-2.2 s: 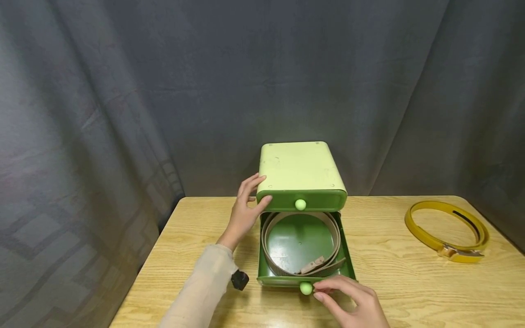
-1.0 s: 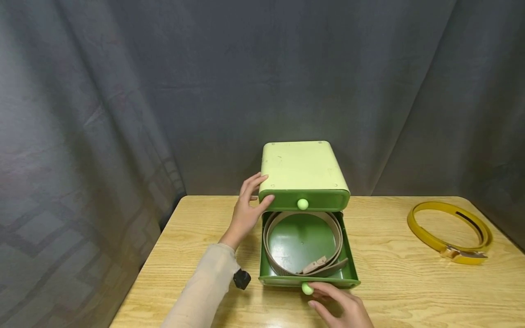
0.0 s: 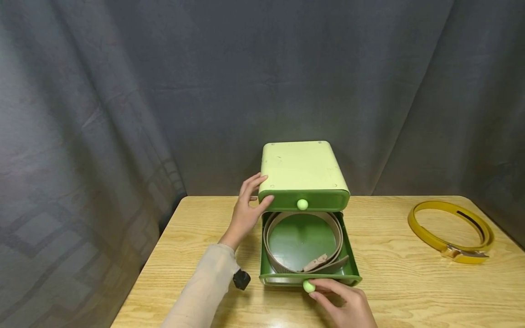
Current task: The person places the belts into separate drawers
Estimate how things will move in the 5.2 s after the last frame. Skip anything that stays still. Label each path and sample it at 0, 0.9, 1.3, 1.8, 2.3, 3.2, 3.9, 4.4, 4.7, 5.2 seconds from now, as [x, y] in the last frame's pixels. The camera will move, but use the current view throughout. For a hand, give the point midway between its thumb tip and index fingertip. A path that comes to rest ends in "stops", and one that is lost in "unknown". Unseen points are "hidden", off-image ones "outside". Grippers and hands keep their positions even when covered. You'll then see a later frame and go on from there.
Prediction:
green middle drawer: [308, 251] [309, 247] [309, 245] [308, 243] [307, 241] [305, 238] [304, 236] [304, 235] stops
right hand: [314, 294] [316, 279] [315, 275] [313, 270] [312, 267] [308, 261] [307, 256] [307, 253] [306, 251] [306, 246]

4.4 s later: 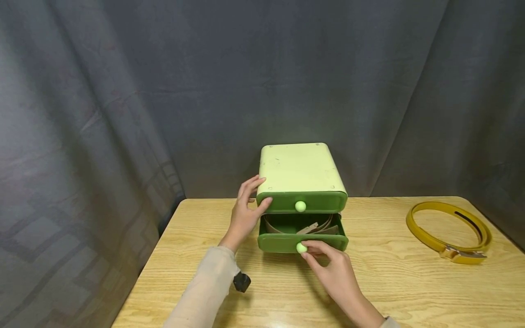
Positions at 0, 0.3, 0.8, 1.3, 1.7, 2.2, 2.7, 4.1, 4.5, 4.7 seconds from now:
green middle drawer: [302, 236] [301, 234] [301, 233] [300, 231] [300, 229] [300, 227] stops
left hand: [271, 189] [271, 189] [271, 189] [270, 189] [271, 189] [271, 189] [270, 189] [268, 190] [262, 198] [261, 204]
right hand: [306, 254] [305, 252] [304, 247] [304, 243] [303, 239] [303, 236] [303, 232] stops

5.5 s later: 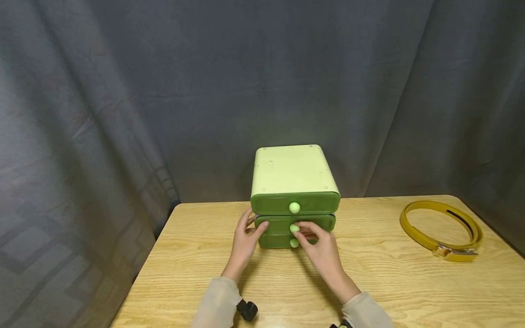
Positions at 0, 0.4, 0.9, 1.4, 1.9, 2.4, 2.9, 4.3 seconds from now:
right hand: [298, 232] [302, 235] [304, 241] [299, 246] [296, 246] [295, 246] [295, 245] [295, 251]

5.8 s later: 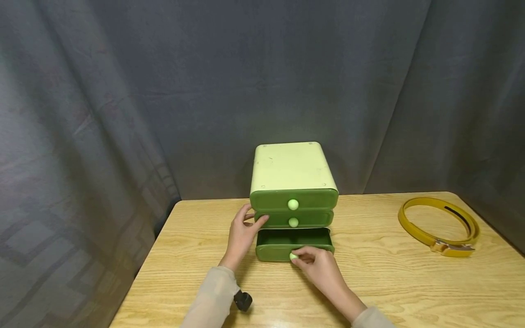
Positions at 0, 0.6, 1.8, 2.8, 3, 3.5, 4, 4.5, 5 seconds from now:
green bottom drawer: [294, 245] [295, 248] [295, 253] [296, 256] [297, 257] [298, 259] stops
right hand: [295, 260] [295, 266] [294, 277] [297, 286] [298, 288] [299, 294] [299, 299] [300, 302] [300, 306]

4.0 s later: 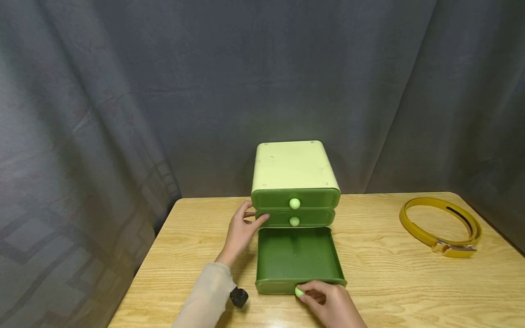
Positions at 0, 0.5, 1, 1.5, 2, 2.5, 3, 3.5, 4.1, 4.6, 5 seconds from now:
right hand: [300, 299] [301, 301] [301, 306] [301, 306] [313, 303] [340, 286] [364, 265] [388, 254] [419, 245] [435, 239] [443, 237]

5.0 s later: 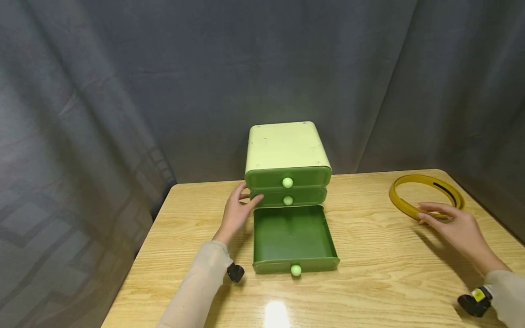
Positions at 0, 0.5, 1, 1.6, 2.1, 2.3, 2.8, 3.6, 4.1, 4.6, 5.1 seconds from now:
coiled yellow belt: [427, 200] [427, 200] [427, 200] [427, 199] [426, 200] [426, 200] [419, 200] [413, 204] [405, 209] [395, 214] [383, 220]
right hand: [428, 212] [433, 214] [431, 217] [426, 218] [425, 219] [425, 220] [421, 216] [416, 220] [410, 226] [404, 234] [392, 243]

